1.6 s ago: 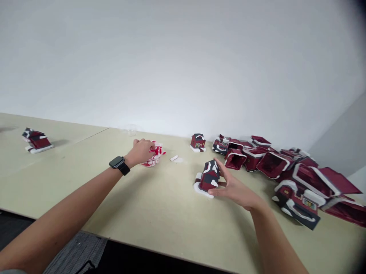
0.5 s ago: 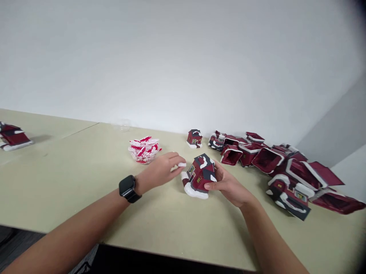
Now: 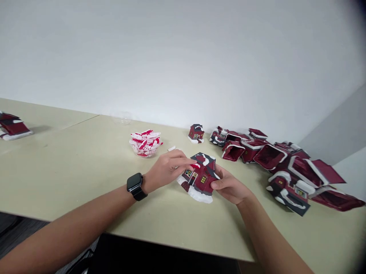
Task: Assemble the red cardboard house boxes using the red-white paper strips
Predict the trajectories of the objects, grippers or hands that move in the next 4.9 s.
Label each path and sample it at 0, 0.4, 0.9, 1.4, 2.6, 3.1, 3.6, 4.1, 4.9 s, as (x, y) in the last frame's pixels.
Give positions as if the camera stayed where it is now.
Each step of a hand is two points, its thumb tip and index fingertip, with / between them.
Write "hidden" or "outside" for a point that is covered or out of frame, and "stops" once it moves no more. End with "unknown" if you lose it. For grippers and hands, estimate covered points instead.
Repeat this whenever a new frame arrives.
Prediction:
red cardboard house: (199, 177) (204, 178) (203, 178) (203, 177) (197, 175) (143, 187) outside stops
red cardboard house: (196, 133) (196, 133) (196, 133) (196, 133) (196, 133) (196, 133) (196, 133) (196, 133) (207, 141)
red-white paper strip: (195, 165) (199, 166) (197, 167) (199, 165) (195, 174) (147, 184) hidden hidden hidden
left hand: (189, 165)/(196, 164) (188, 169)/(200, 168) (188, 169)/(200, 168) (190, 169)/(200, 168) (201, 173)/(197, 159) (151, 186)/(146, 168) (1, 157)/outside (156, 136)/(155, 122) (208, 141)/(206, 129)
right hand: (210, 186)/(199, 164) (213, 186)/(200, 166) (211, 184)/(199, 165) (212, 179)/(199, 165) (199, 173)/(197, 162) (203, 170)/(198, 160) (198, 170)/(193, 165) (197, 167)/(195, 166) (241, 152)/(236, 151)

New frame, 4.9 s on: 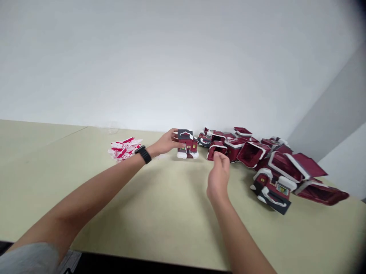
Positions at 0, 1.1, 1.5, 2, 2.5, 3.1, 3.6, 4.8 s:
red cardboard house: (186, 145) (179, 164) (172, 172) (172, 171) (171, 171) (171, 172) (171, 172) (78, 188)
red-white paper strip: hidden (143, 150) (160, 164) (164, 164) (162, 164) (165, 164) (165, 165) (76, 189)
left hand: (185, 145)/(185, 133) (139, 151)/(147, 151) (159, 168)/(163, 167) (161, 169)/(166, 164) (159, 170)/(164, 163) (160, 171)/(168, 165) (160, 172)/(168, 166) (80, 186)/(70, 171)
right hand: (216, 153)/(214, 152) (186, 161)/(178, 159) (175, 172)/(172, 164) (177, 169)/(172, 163) (177, 170)/(171, 164) (177, 168)/(169, 164) (177, 168)/(168, 167) (179, 165)/(171, 161)

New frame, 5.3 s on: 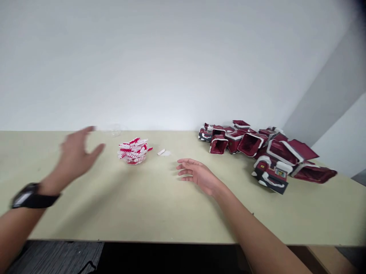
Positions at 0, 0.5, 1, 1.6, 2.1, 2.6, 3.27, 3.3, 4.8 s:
red cardboard house: (218, 145) (212, 147) (204, 150) (190, 162) (190, 162) (188, 164) (186, 167) stops
red-white paper strip: hidden hidden hidden hidden hidden (175, 159) (175, 167) stops
right hand: (183, 163)/(179, 162) (207, 155)/(207, 154) (217, 145)/(208, 146) (190, 156)/(189, 154) (189, 157)/(188, 155) (185, 163)/(187, 150) (180, 170)/(185, 151) (180, 171)/(185, 151) (180, 177)/(184, 152)

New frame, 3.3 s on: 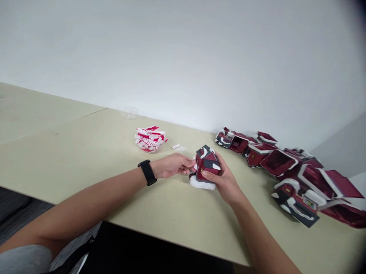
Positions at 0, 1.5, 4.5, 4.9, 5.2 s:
red cardboard house: (297, 202) (297, 202) (305, 196) (254, 178) (250, 174)
left hand: (201, 163)/(195, 168) (202, 167)/(194, 169) (296, 207)/(312, 209) (266, 183)/(269, 175) (253, 183)/(263, 171)

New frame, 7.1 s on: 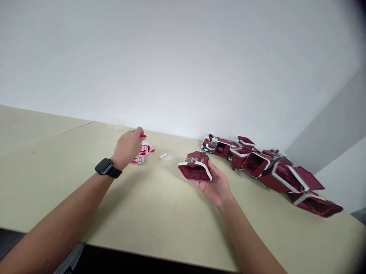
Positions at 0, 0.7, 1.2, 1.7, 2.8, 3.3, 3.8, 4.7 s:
red cardboard house: (196, 167) (185, 174) (187, 175) (188, 175) (188, 180) (103, 187) outside hidden
red-white paper strip: (142, 136) (185, 165) (186, 165) (186, 165) (190, 171) (101, 187) hidden hidden
left hand: (141, 138)/(144, 137) (185, 167)/(189, 164) (186, 166)/(189, 162) (187, 167)/(188, 164) (188, 173)/(190, 152) (104, 186)/(94, 169) (21, 150)/outside (256, 164)/(269, 148)
right hand: (206, 160)/(196, 157) (198, 168)/(189, 166) (201, 167)/(190, 165) (200, 166)/(188, 166) (206, 177)/(191, 166) (192, 176)/(184, 164) (188, 177)/(182, 168) (215, 168)/(216, 167)

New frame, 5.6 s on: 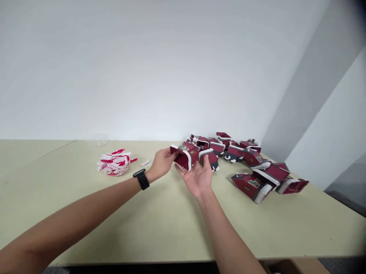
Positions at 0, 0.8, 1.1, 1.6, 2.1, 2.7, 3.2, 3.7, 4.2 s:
red cardboard house: (185, 156) (177, 167) (178, 168) (168, 169) (160, 172) (161, 172) (160, 173) stops
red-white paper strip: hidden hidden hidden (140, 149) (157, 163) (160, 166) (158, 172) stops
left hand: (181, 150)/(182, 155) (124, 159)/(129, 160) (122, 159)/(125, 163) (138, 150)/(143, 154) (154, 161)/(162, 165) (163, 168)/(162, 169) (162, 168)/(159, 174) stops
right hand: (203, 155)/(191, 152) (196, 156)/(183, 157) (195, 156)/(182, 157) (185, 157)/(176, 159) (172, 164)/(173, 158) (170, 167)/(176, 157) (169, 168)/(175, 157) (166, 171)/(173, 158) (165, 172)/(172, 158)

